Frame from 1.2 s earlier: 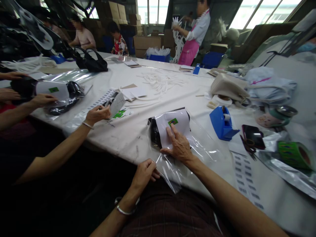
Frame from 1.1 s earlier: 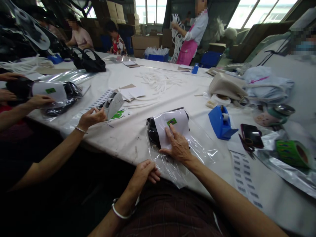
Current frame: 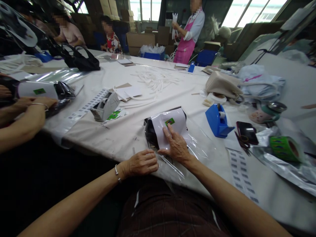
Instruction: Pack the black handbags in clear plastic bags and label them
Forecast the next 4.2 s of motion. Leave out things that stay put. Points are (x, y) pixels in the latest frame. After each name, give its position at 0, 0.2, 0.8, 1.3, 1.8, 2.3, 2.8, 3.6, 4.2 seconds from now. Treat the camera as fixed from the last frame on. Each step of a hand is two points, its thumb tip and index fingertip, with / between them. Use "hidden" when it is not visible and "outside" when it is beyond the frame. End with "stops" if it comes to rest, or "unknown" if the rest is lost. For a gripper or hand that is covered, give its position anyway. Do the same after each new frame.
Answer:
left hand: (157, 167)/(158, 173) (158, 162)/(158, 169) (162, 149)/(164, 151) (163, 144)/(162, 143) (163, 145)/(161, 144) (167, 142)/(164, 143) (169, 149)/(164, 148) (166, 147)/(162, 148) (166, 148)/(162, 149)
right hand: (159, 150)/(164, 128) (159, 150)/(164, 128) (161, 147)/(164, 129) (161, 148)/(166, 129) (180, 146)/(176, 140) (177, 170)/(169, 166) (183, 150)/(178, 151) (182, 155)/(180, 156) (179, 140)/(178, 143)

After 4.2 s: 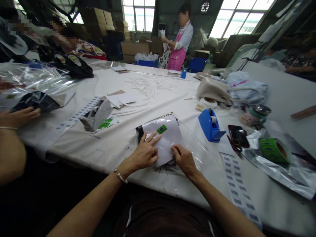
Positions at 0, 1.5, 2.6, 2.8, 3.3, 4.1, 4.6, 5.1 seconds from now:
left hand: (159, 157)/(155, 158) (163, 145)/(160, 152) (164, 149)/(161, 150) (164, 149)/(161, 150) (164, 149)/(161, 150) (163, 148)/(161, 149) (157, 146)/(150, 129) (147, 139)/(151, 131)
right hand: (173, 148)/(172, 150) (225, 125)/(227, 124) (224, 138)/(227, 141) (222, 135)/(223, 136) (168, 144)/(170, 145) (173, 141)/(179, 140) (180, 131)/(180, 131) (185, 146)/(176, 150)

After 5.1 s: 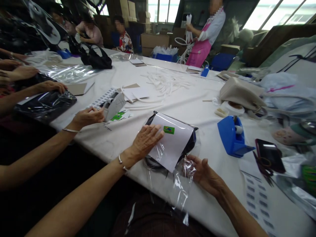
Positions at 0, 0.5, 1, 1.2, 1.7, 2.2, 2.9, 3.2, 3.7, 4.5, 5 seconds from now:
left hand: (156, 139)/(162, 132) (167, 173)/(168, 161) (158, 158)/(165, 155) (158, 158)/(162, 152) (158, 164)/(160, 159) (171, 207)/(175, 196) (174, 209)/(175, 202) (160, 164)/(164, 165) (156, 148)/(157, 151) (160, 144)/(159, 145) (161, 142)/(158, 144)
right hand: (200, 157)/(187, 157) (191, 154)/(190, 155) (198, 161)/(199, 166) (193, 165)/(190, 167) (182, 176)/(180, 182) (185, 177)/(184, 189) (192, 179)/(186, 179) (189, 167)/(187, 168) (181, 158)/(182, 158) (188, 160)/(189, 157) (262, 159)/(265, 157)

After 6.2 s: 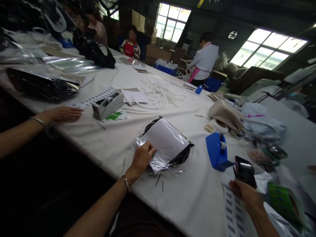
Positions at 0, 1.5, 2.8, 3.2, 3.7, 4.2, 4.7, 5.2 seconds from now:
left hand: (156, 148)/(154, 150) (152, 150)/(154, 148) (133, 169)/(130, 169) (133, 169)/(128, 176) (136, 155)/(133, 160) (135, 158)/(131, 160) (135, 171)/(129, 175) (138, 167)/(130, 175)
right hand: (232, 173)/(236, 176) (158, 143)/(158, 132) (158, 150)/(159, 124) unknown

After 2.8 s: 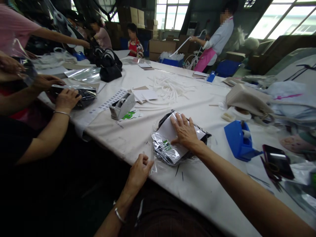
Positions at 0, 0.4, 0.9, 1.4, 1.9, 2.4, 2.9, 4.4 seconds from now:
left hand: (152, 161)/(149, 162) (152, 161)/(148, 167) (153, 148)/(150, 154) (152, 151)/(149, 153) (154, 163)/(149, 167) (156, 160)/(150, 167) stops

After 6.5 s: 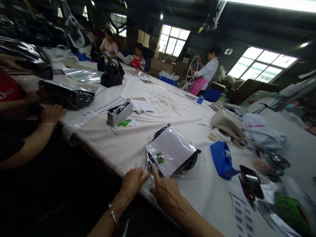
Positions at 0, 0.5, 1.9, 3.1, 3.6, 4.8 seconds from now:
black handbag with white card in clear plastic bag: (171, 152) (167, 154) (176, 158) (176, 161) (173, 160) (170, 158)
left hand: (146, 174)/(142, 181) (141, 172)/(137, 178) (183, 179)/(188, 178) (186, 186)/(188, 184) stops
right hand: (156, 191)/(154, 167) (201, 148)/(200, 143) (202, 197)/(195, 195) (210, 171)/(208, 168) (238, 163)/(232, 165) (180, 177)/(182, 175)

